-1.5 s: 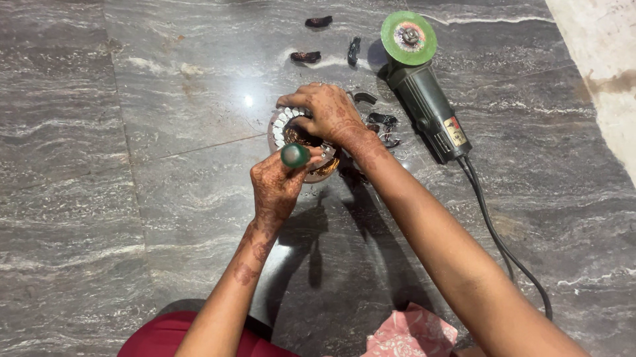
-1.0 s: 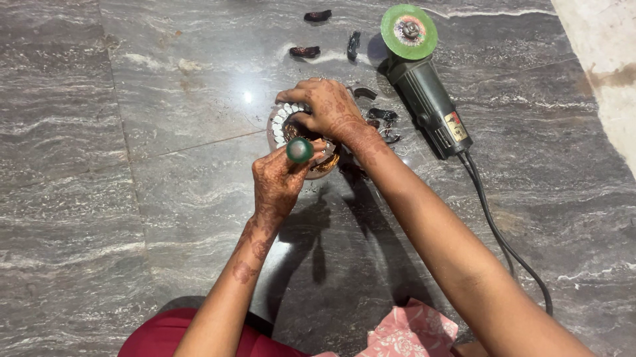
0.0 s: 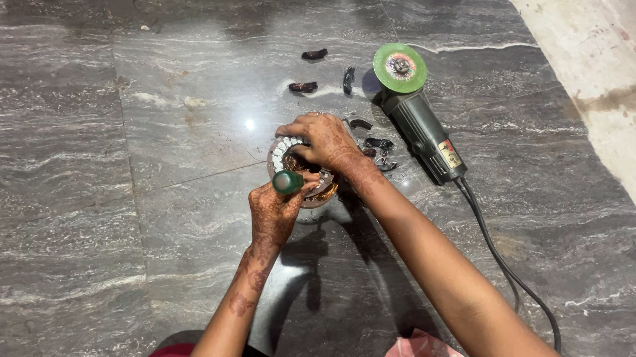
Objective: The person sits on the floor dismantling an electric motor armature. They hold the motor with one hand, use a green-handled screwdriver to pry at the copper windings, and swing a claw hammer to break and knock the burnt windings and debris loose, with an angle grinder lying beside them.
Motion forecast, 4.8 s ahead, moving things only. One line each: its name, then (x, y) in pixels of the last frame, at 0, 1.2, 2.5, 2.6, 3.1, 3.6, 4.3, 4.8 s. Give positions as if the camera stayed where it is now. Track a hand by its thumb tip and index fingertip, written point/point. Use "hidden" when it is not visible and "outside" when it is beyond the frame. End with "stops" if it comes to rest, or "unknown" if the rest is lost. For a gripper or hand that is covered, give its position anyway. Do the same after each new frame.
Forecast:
green-handled screwdriver: (288, 181) (296, 178) (294, 173) (309, 174) (333, 171) (334, 161) (329, 158) (329, 154)
steel claw hammer: hidden hidden (359, 151) (358, 151) (373, 140) (390, 131) (407, 120) (384, 134)
left hand: (313, 184)/(314, 177) (316, 185)/(320, 175) (311, 181)/(317, 178) (320, 185)/(322, 180) (323, 184)/(330, 171) (321, 182)/(325, 164) stops
right hand: (290, 155)/(279, 135) (292, 153)/(280, 132) (358, 133)/(373, 124) (353, 166)/(375, 139) (375, 150)/(381, 150) (381, 153)/(387, 145) (415, 174)/(416, 141) (392, 176)/(391, 140)

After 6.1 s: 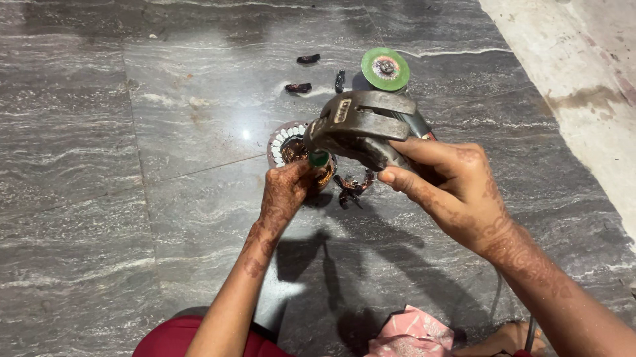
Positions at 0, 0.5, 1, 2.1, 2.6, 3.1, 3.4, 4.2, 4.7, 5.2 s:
green-handled screwdriver: (318, 158) (313, 157) (319, 168) hidden hidden hidden (330, 163) (328, 168) (326, 171) (327, 173)
steel claw hammer: (373, 139) (374, 142) (372, 147) (357, 179) (373, 159) (387, 156) (403, 147) (398, 163) (373, 157) (389, 182)
left hand: (307, 173)/(318, 160) (306, 173)/(319, 158) (311, 171)/(318, 160) (318, 175)/(316, 171) (315, 173)/(321, 169) (316, 172)/(321, 169) (323, 172)/(327, 159) (317, 169)/(323, 160) (313, 169)/(321, 163) (316, 175)/(324, 162)
right hand: (387, 177)/(385, 151) (388, 179)/(386, 146) (392, 187)/(392, 170) (372, 204)/(371, 179) (391, 197)/(389, 175) (419, 205)/(416, 187) (418, 186)/(412, 170) (403, 192)/(397, 175) (377, 181)/(376, 153) (412, 202)/(411, 185)

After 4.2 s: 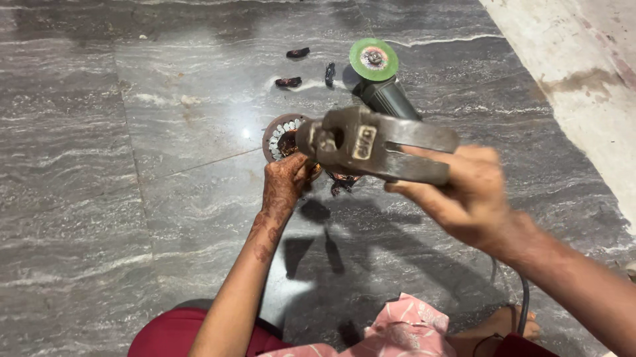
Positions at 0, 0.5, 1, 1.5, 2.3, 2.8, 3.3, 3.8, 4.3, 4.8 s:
green-handled screwdriver: (322, 161) (320, 164) (321, 166) (321, 168) (322, 162) (323, 158) (281, 149) (243, 127) (254, 128) (226, 135)
steel claw hammer: (383, 151) (358, 146) (376, 170) (385, 148) (360, 151) (395, 126) (400, 122) (386, 167) stops
motor stator with white slot liners: (291, 142) (291, 142) (291, 142) (291, 142) (291, 142) (291, 142) (293, 129) (284, 134) (287, 136) (288, 141)
left hand: (311, 163)/(316, 154) (307, 163)/(315, 156) (310, 168)/(317, 155) (312, 170)/(319, 155) (309, 163)/(316, 150) (316, 162)/(320, 149) (303, 146)/(302, 144) (282, 136)/(282, 128) (284, 141)/(284, 133) (266, 137)/(266, 129)
right hand: (390, 179)/(385, 164) (364, 169)/(363, 142) (401, 190)/(400, 173) (386, 171)/(382, 159) (389, 176)/(388, 162) (404, 156)/(401, 144) (405, 148)/(398, 145) (387, 164)/(381, 172) (385, 173)/(394, 158) (293, 181)/(297, 155)

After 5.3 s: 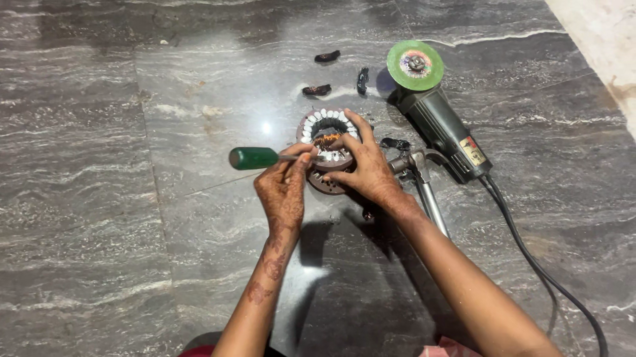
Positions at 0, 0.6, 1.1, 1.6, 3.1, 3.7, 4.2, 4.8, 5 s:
green-handled screwdriver: (262, 158) (287, 178) (289, 158) (284, 165) (283, 177) (288, 189) (295, 206) (281, 186) (286, 185)
left hand: (307, 156)/(308, 144) (325, 166)/(335, 161) (322, 166)/(323, 161) (325, 171)/(321, 161) (324, 174)/(324, 167) (323, 176)/(323, 171) (327, 181)/(327, 174) (320, 178)/(324, 174) (322, 178)/(324, 171)
right hand: (325, 181)/(336, 152) (324, 178)/(336, 162) stops

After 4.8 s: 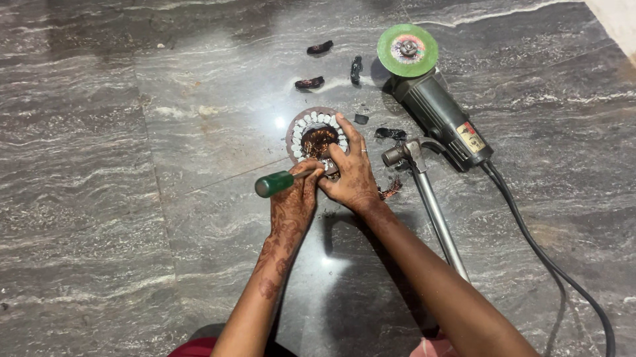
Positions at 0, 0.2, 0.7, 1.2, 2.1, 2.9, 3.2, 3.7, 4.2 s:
green-handled screwdriver: (279, 181) (284, 180) (307, 179) (318, 172) (340, 160) (328, 144) (333, 146) (341, 150) (349, 154)
steel claw hammer: (420, 176) (420, 176) (420, 176) (420, 176) (420, 176) (423, 123) (385, 131) (387, 149) (414, 157)
left hand: (318, 172)/(322, 167) (320, 171)/(321, 165) (322, 171)/(325, 163) (327, 170)/(326, 167) (330, 166)/(336, 159) (326, 159)/(334, 146) (330, 159)/(335, 144) (324, 160)/(338, 139) (338, 164)/(348, 150)
right hand: (316, 174)/(334, 158) (315, 174)/(332, 158) (323, 176)/(328, 153) (310, 186)/(298, 185) (342, 176)/(341, 136) (413, 139)/(412, 139) (399, 166)/(402, 138) (415, 162)/(412, 141) (441, 184)/(447, 160)

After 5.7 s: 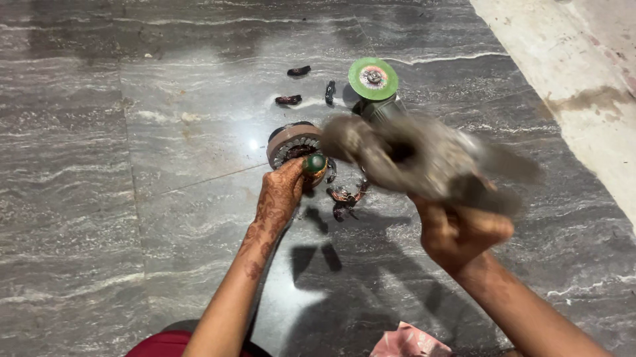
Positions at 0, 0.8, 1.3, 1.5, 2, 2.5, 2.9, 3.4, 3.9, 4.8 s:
green-handled screwdriver: (314, 164) (254, 132) (276, 148) (278, 149) (260, 153) (247, 149) (252, 148) (258, 147) (277, 153) (263, 148)
steel claw hammer: (422, 169) (379, 186) (369, 170) stops
left hand: (306, 173)/(313, 159) (274, 144)/(276, 141) (285, 165)/(282, 150) (285, 162)/(281, 145) (265, 161)/(269, 161) (259, 163)/(266, 161) (263, 161)/(270, 160) (269, 163)/(272, 159) (282, 159)/(281, 151) (286, 156)/(284, 144)
right hand: (384, 176)/(383, 168) (386, 193)/(382, 189) (344, 161)/(347, 119) (306, 149)/(302, 123) (307, 144)/(310, 121) (293, 129)/(302, 125) (290, 125)/(300, 115) (290, 123)/(293, 119) stops

